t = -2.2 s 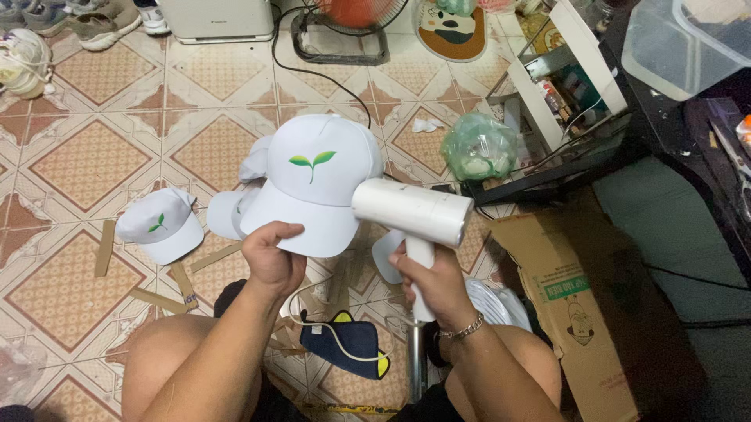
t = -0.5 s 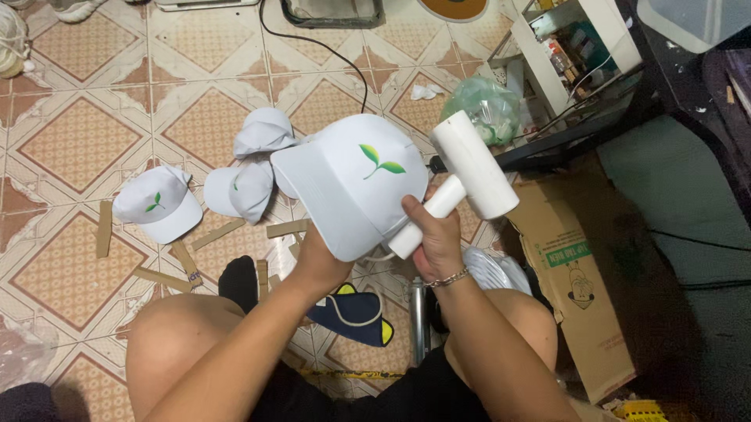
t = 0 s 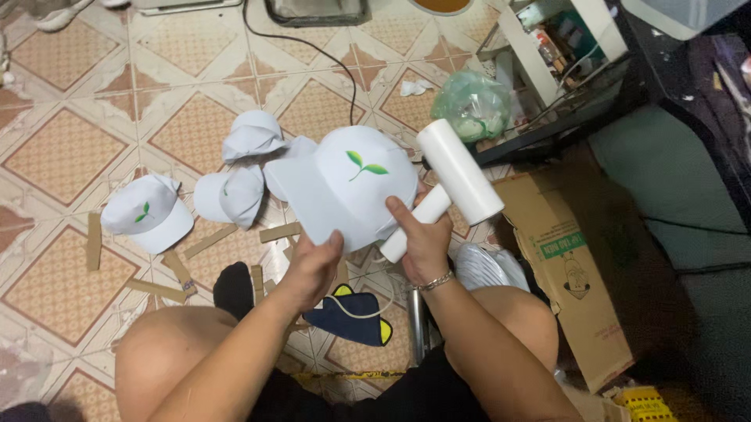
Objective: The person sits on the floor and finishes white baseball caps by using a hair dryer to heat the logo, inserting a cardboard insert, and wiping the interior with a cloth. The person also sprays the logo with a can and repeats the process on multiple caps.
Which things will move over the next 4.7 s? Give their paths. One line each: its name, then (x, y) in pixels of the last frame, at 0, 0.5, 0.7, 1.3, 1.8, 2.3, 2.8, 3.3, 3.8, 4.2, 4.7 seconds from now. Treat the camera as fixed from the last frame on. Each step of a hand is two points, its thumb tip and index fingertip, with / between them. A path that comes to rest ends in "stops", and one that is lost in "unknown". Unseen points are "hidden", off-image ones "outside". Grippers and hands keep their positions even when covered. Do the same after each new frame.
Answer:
white baseball cap with green sprout logo: (346, 188) (327, 181) (327, 178) (283, 164) (284, 157) (286, 158) (292, 164) (283, 161) (287, 162) (288, 160) (298, 163)
white handheld dryer: (453, 179) (427, 172) (427, 162) (395, 192) (397, 194) (393, 201) (426, 179) (403, 187) (402, 191) (406, 193) (428, 176)
left hand: (340, 241)/(342, 205) (315, 208)/(329, 186) (314, 202)/(327, 180) (285, 191)/(294, 174) (287, 189)/(301, 173) (290, 191)/(299, 172) (290, 192)/(304, 174) (291, 193)/(304, 175) (290, 194)/(305, 177) (295, 196)/(308, 180) (300, 201)/(306, 184)
right hand: (391, 200)/(405, 178) (368, 196)/(392, 185) (381, 192)/(396, 191) (379, 227)/(383, 220) (381, 221)/(385, 222) (378, 226)/(384, 224) (404, 205)/(406, 205) (383, 221)/(385, 221) (385, 222)/(391, 219) (391, 223)/(395, 215) (403, 211)/(409, 212)

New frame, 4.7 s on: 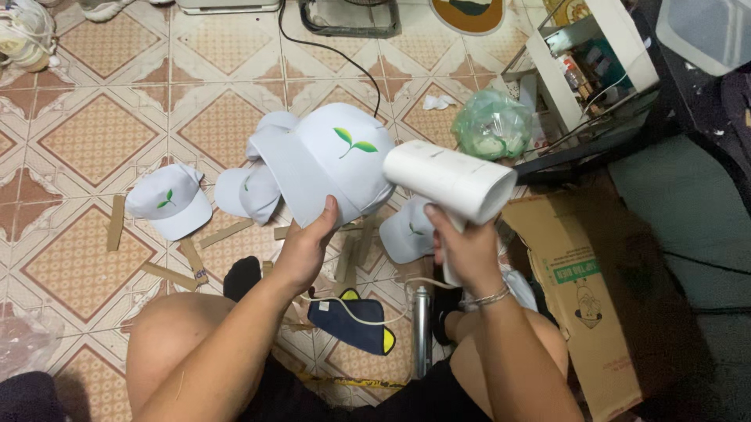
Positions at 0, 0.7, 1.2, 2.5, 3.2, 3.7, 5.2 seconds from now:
white baseball cap with green sprout logo: (325, 164) (341, 173) (336, 172) (391, 211) (344, 181) (336, 176) (335, 182)
white handheld dryer: (449, 189) (471, 192) (469, 188) (514, 167) (484, 169) (449, 187) (429, 203)
green plush toy stuffing: hidden hidden hidden (368, 145) (328, 126) (314, 118) (315, 131)
left hand: (325, 201)/(330, 185) (325, 213)/(336, 190) (319, 211)/(333, 190) (332, 290)/(354, 242) (306, 224)/(310, 219) (309, 228)/(311, 224) (309, 228)/(312, 226)
right hand: (422, 220)/(427, 222) (458, 219)/(461, 207) (456, 219)/(457, 212) (484, 177)/(473, 201) (470, 188)/(455, 199) (437, 217)/(438, 220) (426, 232)/(431, 228)

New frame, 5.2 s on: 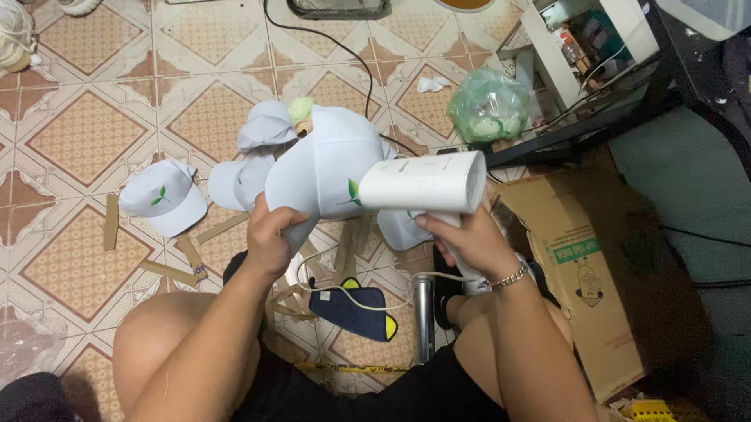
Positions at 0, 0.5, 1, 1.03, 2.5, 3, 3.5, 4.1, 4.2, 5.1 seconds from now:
white baseball cap with green sprout logo: (326, 170) (336, 172) (338, 179) (339, 178) (352, 190) (348, 199) (333, 189) (325, 176) (324, 178) (326, 171)
white handheld dryer: (425, 188) (429, 177) (418, 187) (423, 182) (427, 177) (413, 189) (416, 178) (421, 172) (414, 179) (424, 173)
green plush toy stuffing: (302, 116) (310, 125) (313, 150) (313, 151) (315, 175) (326, 173) (301, 154) (295, 134) (297, 133) (299, 128)
left hand: (303, 219)/(305, 216) (318, 222)/(318, 217) (328, 227)/(325, 223) (327, 227)/(325, 222) (326, 235)/(336, 211) (324, 240)/(338, 206) (310, 216)/(318, 210) (302, 219)/(307, 221) (303, 219)/(307, 219) (303, 221)/(306, 215)
right hand: (423, 218)/(428, 213) (414, 214)/(419, 205) (412, 221)/(416, 192) (411, 221)/(415, 193) (418, 219)/(424, 203) (421, 219)/(423, 196) (406, 217)/(414, 215) (408, 204)/(413, 212) (404, 208)/(409, 207) (409, 211)/(417, 207)

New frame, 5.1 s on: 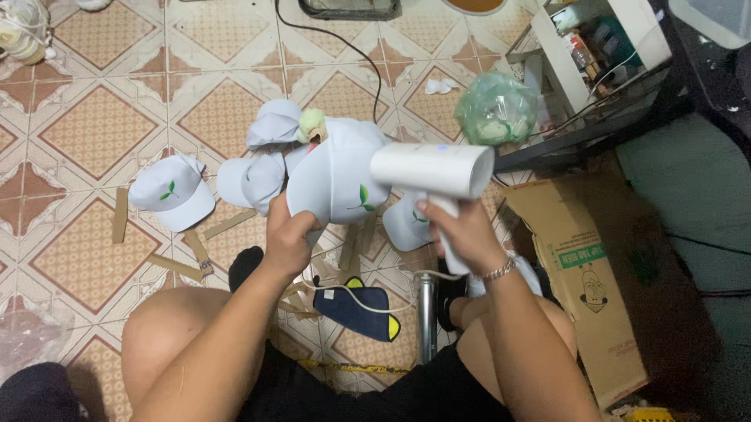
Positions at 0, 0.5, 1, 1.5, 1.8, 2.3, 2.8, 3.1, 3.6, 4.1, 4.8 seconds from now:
white baseball cap with green sprout logo: (337, 172) (334, 189) (323, 181) (324, 158) (322, 152) (321, 152) (322, 145) (367, 184) (340, 154) (300, 150) (308, 154)
white handheld dryer: (433, 177) (375, 239) (458, 157) (402, 191) (403, 197) (400, 192) (440, 166) (507, 152) (460, 165) (393, 201) (402, 199)
green plush toy stuffing: (312, 129) hidden hidden hidden hidden hidden hidden hidden (328, 213) (313, 207) (323, 209)
left hand: (312, 220)/(316, 214) (317, 217)/(323, 216) (285, 196)/(288, 175) (287, 201)/(299, 165) (288, 202)/(300, 163) (293, 205)/(306, 163) (273, 191)/(291, 154) (257, 161)/(309, 149) (288, 169)/(319, 158) (269, 162)/(293, 151) (279, 166)/(298, 154)
right hand: (417, 213)/(425, 211) (402, 251)/(403, 235) (433, 195)/(442, 186) (393, 213)/(398, 208) (385, 215)/(387, 219) (383, 213)/(384, 219) (416, 197)/(414, 202) (464, 176)/(463, 173) (419, 187)/(424, 191) (394, 227)/(400, 195) (398, 224)/(406, 198)

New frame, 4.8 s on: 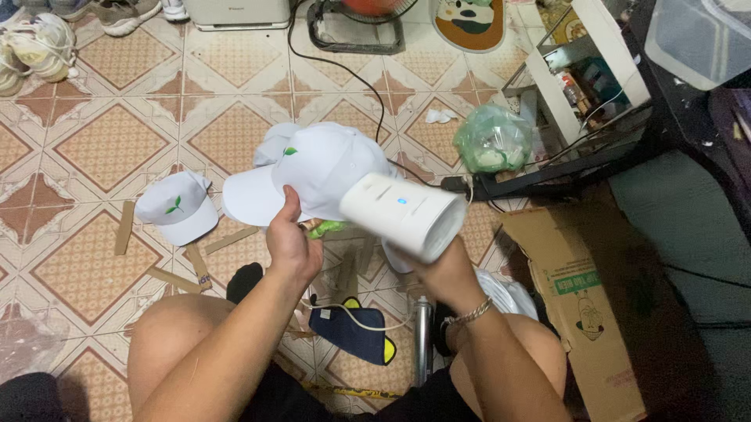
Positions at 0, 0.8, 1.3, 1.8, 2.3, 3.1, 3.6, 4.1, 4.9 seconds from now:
white baseball cap with green sprout logo: (313, 173) (311, 162) (315, 161) (301, 162) (300, 171) (299, 184) (309, 193) (347, 205) (326, 168)
white handheld dryer: (402, 217) (422, 201) (414, 220) (416, 229) (437, 206) (426, 225) (459, 198) (467, 192) (412, 217)
green plush toy stuffing: (326, 226) (315, 218) (318, 217) (277, 220) hidden hidden hidden (365, 267) (329, 224)
left hand: (286, 185)/(305, 173) (267, 177)/(291, 163) (270, 176)/(288, 165) (249, 163)/(278, 153) (244, 160)/(265, 145) (251, 166)/(283, 159) (255, 172)/(286, 166) (254, 167)/(311, 160) (285, 176)/(306, 164)
right hand: (398, 241)/(407, 217) (407, 241)/(416, 228) (398, 262)/(407, 229) (412, 260)/(416, 243) (419, 254)/(423, 240) (423, 259)/(426, 243) (430, 228)/(437, 229) (409, 222)/(424, 214) (407, 250)/(413, 225)

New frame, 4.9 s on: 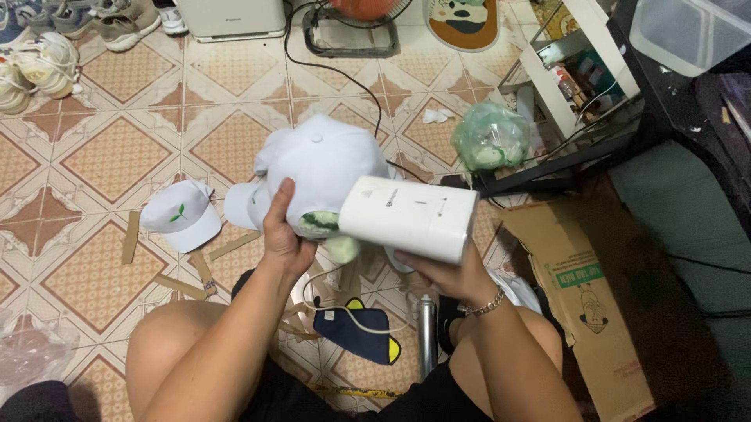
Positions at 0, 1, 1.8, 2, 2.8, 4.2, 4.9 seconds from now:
white baseball cap with green sprout logo: (325, 173) (330, 182) (327, 178) (324, 178) (332, 182) (270, 148) (432, 309)
white handheld dryer: (410, 219) (418, 222) (437, 207) (415, 226) (454, 197) (372, 279) hidden
green plush toy stuffing: (329, 229) (328, 239) (331, 235) (327, 230) (326, 247) (288, 198) (326, 372)
left hand: (284, 182)/(306, 170) (292, 188)/(314, 177) (276, 189)/(308, 175) (276, 188)/(304, 175) (277, 195)/(308, 176) (238, 146)/(259, 142) outside/(420, 407)
right hand: (405, 251)/(411, 227) (417, 252)/(424, 222) (416, 252)/(420, 230) (411, 259)/(416, 232) (429, 242)/(435, 230) (371, 299)/(376, 292) (486, 313)/(469, 305)

